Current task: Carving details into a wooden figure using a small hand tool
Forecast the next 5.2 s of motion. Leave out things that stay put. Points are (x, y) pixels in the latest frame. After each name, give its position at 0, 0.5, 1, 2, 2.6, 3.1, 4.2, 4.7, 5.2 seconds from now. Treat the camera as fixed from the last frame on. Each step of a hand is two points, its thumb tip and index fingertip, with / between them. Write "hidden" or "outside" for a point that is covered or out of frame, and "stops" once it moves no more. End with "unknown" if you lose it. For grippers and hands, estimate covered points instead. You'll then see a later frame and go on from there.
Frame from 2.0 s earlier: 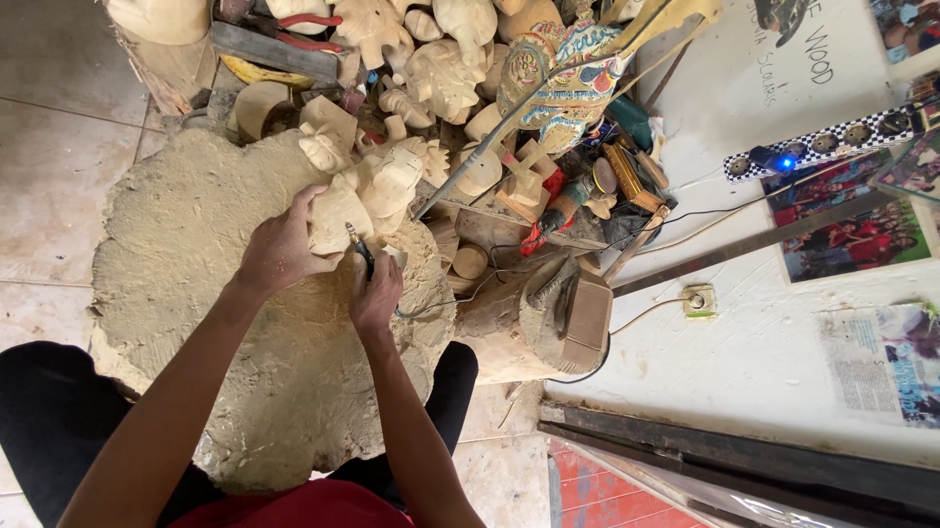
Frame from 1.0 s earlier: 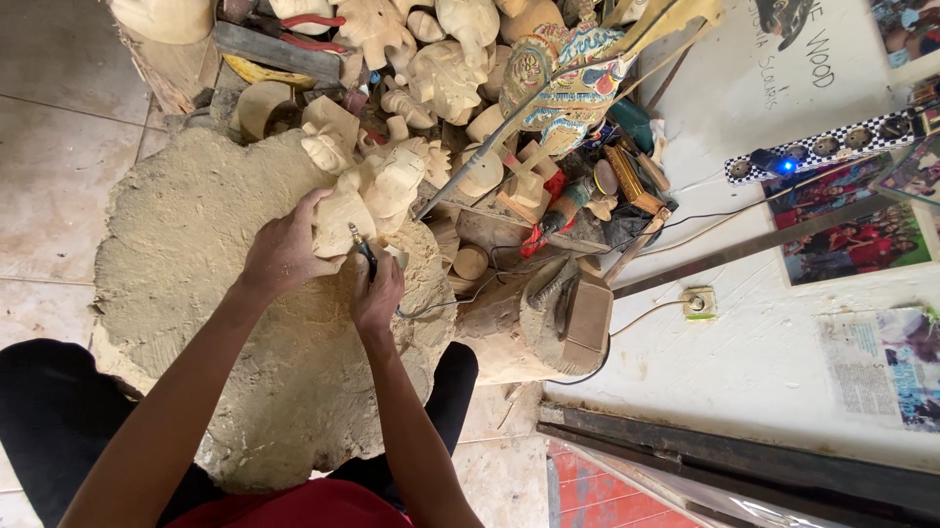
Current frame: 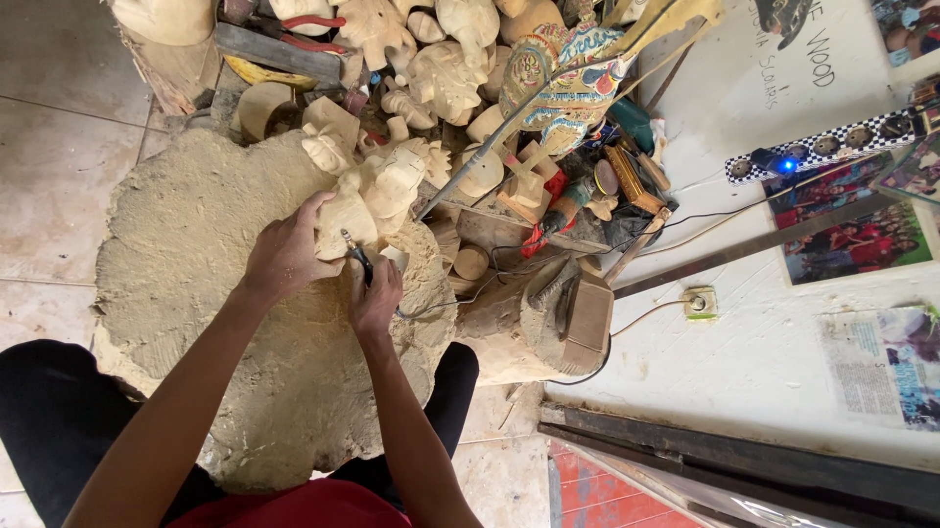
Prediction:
small black corded rotary carving tool: (361, 258) (366, 256) (366, 256) (387, 263) (392, 265) (396, 257) (361, 260) stops
right hand: (352, 259)/(361, 260) (357, 257)/(365, 256) (352, 254)/(364, 262) (370, 274)/(386, 253) (379, 279)/(399, 250) (388, 283)/(413, 243) (358, 270)/(361, 257) stops

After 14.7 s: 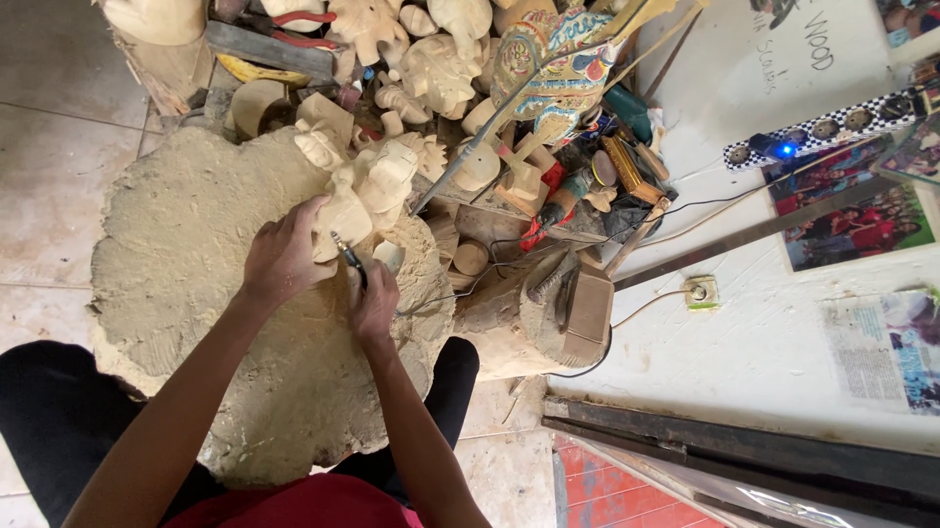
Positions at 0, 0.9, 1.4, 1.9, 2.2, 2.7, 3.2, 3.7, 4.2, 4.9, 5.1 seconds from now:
pale carved wooden figure: (341, 221) (337, 222) (339, 220) (341, 221) (340, 220) (340, 219) (337, 219) (327, 211) stops
left hand: (334, 259)/(325, 195) (334, 258)/(322, 193) (334, 260)/(322, 194) (333, 262)/(325, 194) (332, 257)/(323, 190) (337, 258)/(324, 190) (331, 261)/(318, 189) (333, 253)/(308, 180) (332, 254)/(308, 177) (337, 261)/(317, 182) (335, 258)/(315, 181)

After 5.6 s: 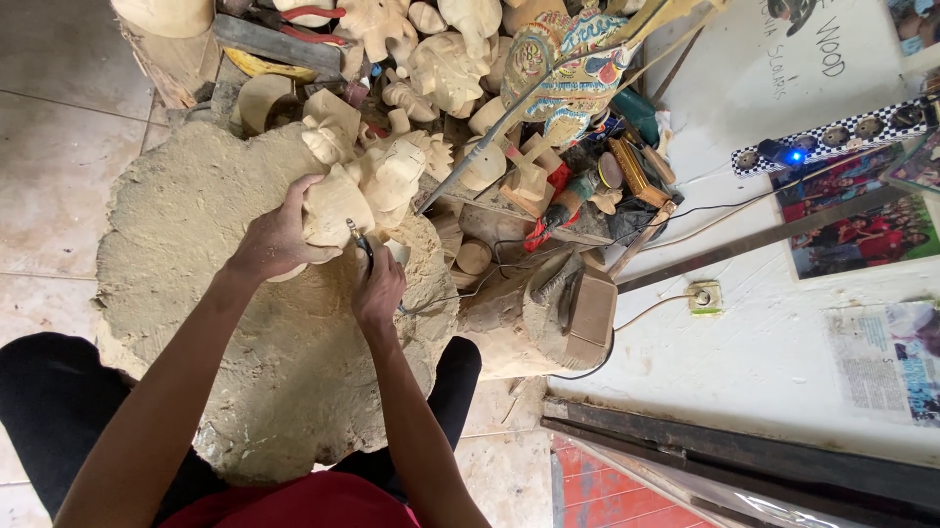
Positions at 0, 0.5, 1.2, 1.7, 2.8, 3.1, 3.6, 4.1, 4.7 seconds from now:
right hand: (359, 252)/(364, 242) (351, 256)/(359, 246) (346, 259)/(357, 264) (354, 255)/(363, 246) (346, 261)/(355, 255) (345, 259)/(359, 265) (347, 256)/(357, 255) (349, 256)/(360, 263) (357, 250)/(366, 256)

